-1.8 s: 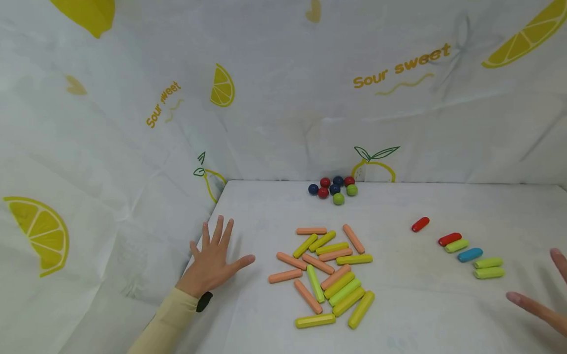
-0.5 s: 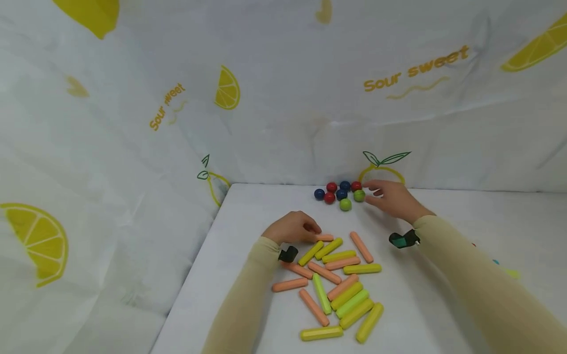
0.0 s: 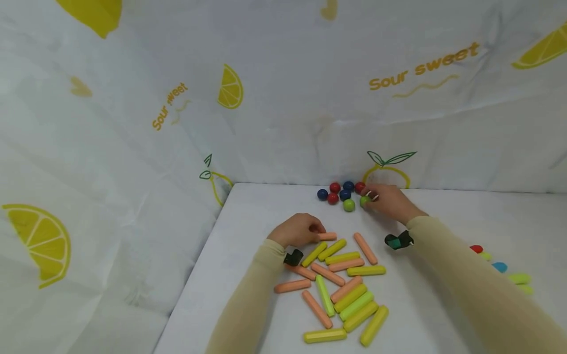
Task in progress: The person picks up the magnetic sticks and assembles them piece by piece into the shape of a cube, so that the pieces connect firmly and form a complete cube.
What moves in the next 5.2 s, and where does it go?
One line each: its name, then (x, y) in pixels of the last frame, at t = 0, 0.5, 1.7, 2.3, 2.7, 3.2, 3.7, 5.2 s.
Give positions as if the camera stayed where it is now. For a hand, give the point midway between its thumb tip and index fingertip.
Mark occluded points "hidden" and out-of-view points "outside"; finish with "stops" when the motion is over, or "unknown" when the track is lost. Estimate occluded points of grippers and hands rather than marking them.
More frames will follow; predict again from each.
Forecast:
peach magnetic stick: (325, 236) (362, 230) (389, 223) (389, 223) (379, 220) (382, 218) stops
peach magnetic stick: (366, 249) (366, 249) (366, 249) (366, 249) (366, 249) (366, 249) (371, 253) (408, 238)
green magnetic ball: (365, 201) (396, 227) (409, 223) (411, 223) (399, 218) (402, 217) (401, 220) (404, 215)
green magnetic ball: (349, 206) (349, 206) hidden (355, 214) (354, 217) (359, 214) (364, 213) (364, 213)
left hand: (331, 239) (364, 230) (367, 203) (362, 217) (363, 219) (365, 215) (378, 247) (416, 244)
right hand: (372, 203) (399, 228) (402, 227) (402, 225) (394, 221) (404, 217) (407, 217) (411, 214)

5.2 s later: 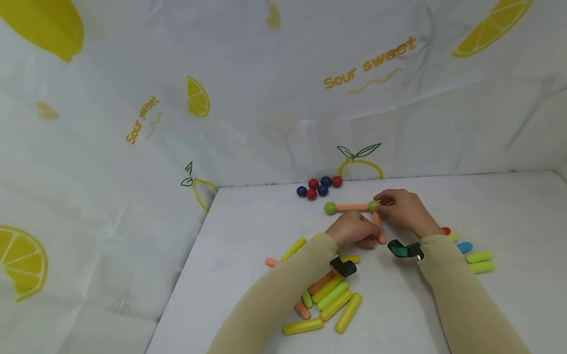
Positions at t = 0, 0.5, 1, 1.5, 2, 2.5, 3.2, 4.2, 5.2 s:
peach magnetic stick: (324, 257) (324, 257) (330, 255) (347, 229) (333, 227) (332, 222) stops
dark blue magnetic ball: (301, 191) (301, 191) (301, 191) (301, 191) (301, 191) (301, 191) (298, 196) (380, 239) (380, 243)
left hand: (384, 233) (317, 233) (332, 264) (352, 232) (339, 234) (338, 228) (309, 197) (387, 249) (328, 193)
right hand: (382, 205) (384, 205) (383, 206) (383, 206) (383, 205) (384, 203) (389, 216) (390, 216) (393, 220)

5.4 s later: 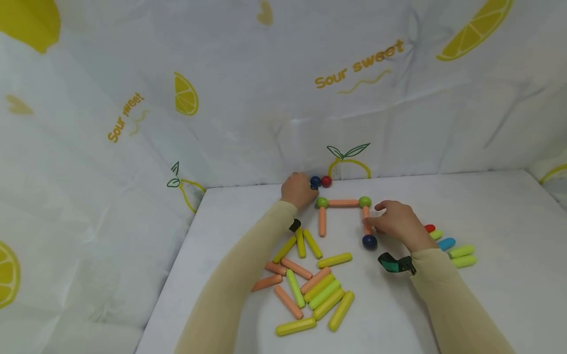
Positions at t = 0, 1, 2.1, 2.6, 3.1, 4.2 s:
peach magnetic stick: (298, 268) (298, 268) (298, 268) (300, 271) (345, 237) (355, 240)
dark blue magnetic ball: (314, 188) (320, 244) stops
left hand: (317, 193) (330, 251) (317, 258) (310, 273) (356, 241) (361, 242)
right hand: (380, 218) (332, 227) (371, 231) (370, 244) (373, 243) (375, 242)

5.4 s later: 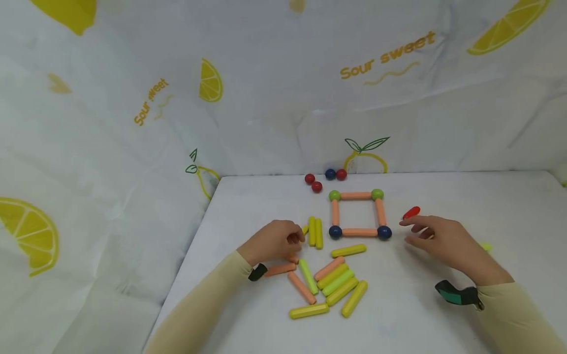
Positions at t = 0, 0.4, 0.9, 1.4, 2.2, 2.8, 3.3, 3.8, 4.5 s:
long lime magnetic stick: (308, 276) (309, 278) (328, 252) (336, 232) (338, 218) (344, 213) (352, 206) (348, 205) (351, 209)
short lime magnetic stick: (479, 258) (479, 258) (479, 261) (386, 239) (359, 237) (365, 237) (368, 229) (370, 223) (368, 221)
left hand: (309, 247) (315, 278) (334, 254) (342, 236) (347, 223) (352, 216) (336, 202) (338, 211) (341, 217)
right hand: (414, 235) (468, 245) (482, 268) (388, 245) (364, 241) (361, 230) (371, 218) (366, 218) (376, 221)

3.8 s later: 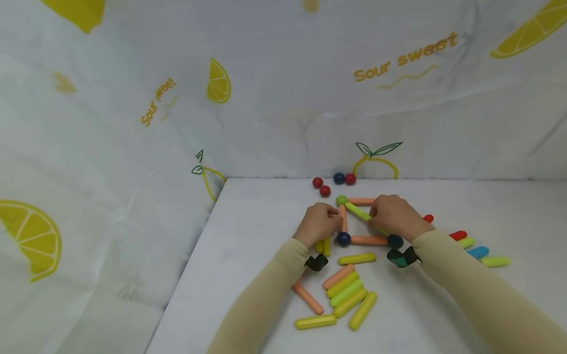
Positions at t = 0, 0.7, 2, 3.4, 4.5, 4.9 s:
peach magnetic stick: hidden hidden (291, 275) (342, 188) stops
peach magnetic stick: (338, 276) (338, 276) (333, 279) (389, 189) stops
left hand: (347, 217) (351, 223) (303, 277) (350, 187) (318, 230) (301, 261)
right hand: (377, 225) (388, 228) (342, 280) (394, 191) (385, 227) (321, 296)

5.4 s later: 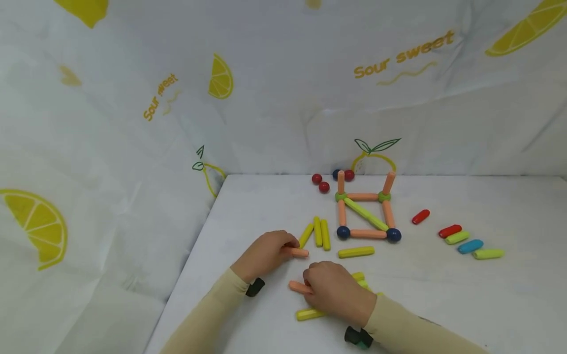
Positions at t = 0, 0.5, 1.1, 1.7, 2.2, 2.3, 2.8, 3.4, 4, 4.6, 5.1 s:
peach magnetic stick: (297, 253) (328, 220) (346, 219) stops
peach magnetic stick: (302, 288) (356, 239) (398, 221) stops
red magnetic ball: (324, 187) (324, 187) (324, 187) (324, 187) (324, 187) (324, 187) (325, 188) (322, 185) (403, 207) stops
left hand: (306, 253) (338, 223) (356, 221) (356, 225) (352, 225) (347, 220) (335, 187) (336, 188) (416, 210) (339, 168) (327, 185)
right hand: (314, 291) (359, 244) (401, 226) (401, 225) (403, 220) stops

